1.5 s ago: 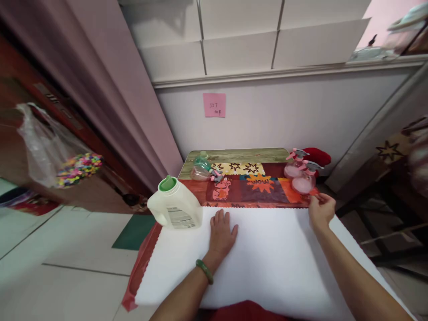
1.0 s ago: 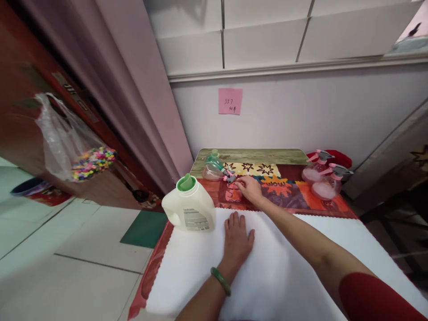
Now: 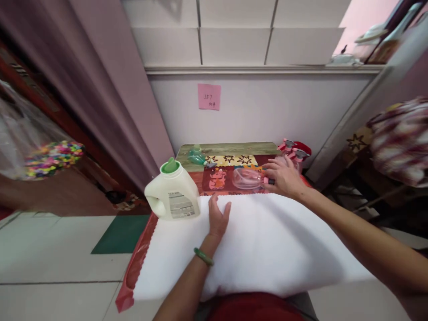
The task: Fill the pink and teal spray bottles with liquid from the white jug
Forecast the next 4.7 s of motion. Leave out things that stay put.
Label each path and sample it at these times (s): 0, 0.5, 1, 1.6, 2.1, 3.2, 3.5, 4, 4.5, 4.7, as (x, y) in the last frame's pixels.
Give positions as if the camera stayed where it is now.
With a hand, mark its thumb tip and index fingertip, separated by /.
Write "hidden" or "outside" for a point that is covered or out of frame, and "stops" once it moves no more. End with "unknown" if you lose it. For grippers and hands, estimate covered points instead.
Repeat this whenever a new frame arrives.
clear pink spray bottle body: (246, 178) (231, 205) (250, 217) (260, 238) (254, 219) (237, 219) (238, 207) (243, 194) stops
pink and grey spray head with tube: (270, 181) (240, 172) (272, 186) (279, 188) (274, 183) (335, 164) (304, 194) (300, 197) stops
left hand: (231, 203)/(221, 193) (223, 205)/(232, 201) (257, 235)/(240, 214) (236, 219)/(268, 250) (263, 240)/(245, 215) (235, 215)/(233, 207) (240, 205)/(229, 195) (250, 202)/(237, 184) (251, 204)/(236, 186) (254, 208)/(235, 186)
right hand: (262, 184)/(263, 182) (285, 184)/(284, 165) (275, 177)/(268, 191) (283, 202)/(280, 216) (272, 183)/(267, 195) (326, 167)/(328, 171) (310, 200)/(310, 193) (308, 206)/(311, 193) (310, 204)/(317, 194) (311, 206)/(315, 194)

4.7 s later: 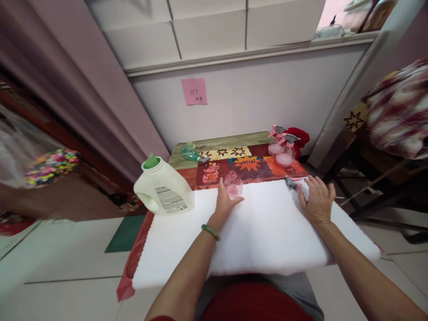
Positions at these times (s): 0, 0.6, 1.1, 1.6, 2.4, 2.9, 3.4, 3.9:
white jug with green spout: (165, 189) (165, 189) (164, 193) (181, 190) (165, 195) (164, 196) (165, 191) (165, 189)
left hand: (243, 197)/(225, 178) (125, 224)/(118, 227) (113, 236)/(101, 242) (146, 206)/(160, 197) (132, 208)/(140, 192) unknown
right hand: (301, 190)/(305, 178) (179, 202)/(189, 168) (151, 193)/(162, 171) (183, 198)/(191, 175) (202, 187)/(205, 176) (211, 187)/(208, 184) stops

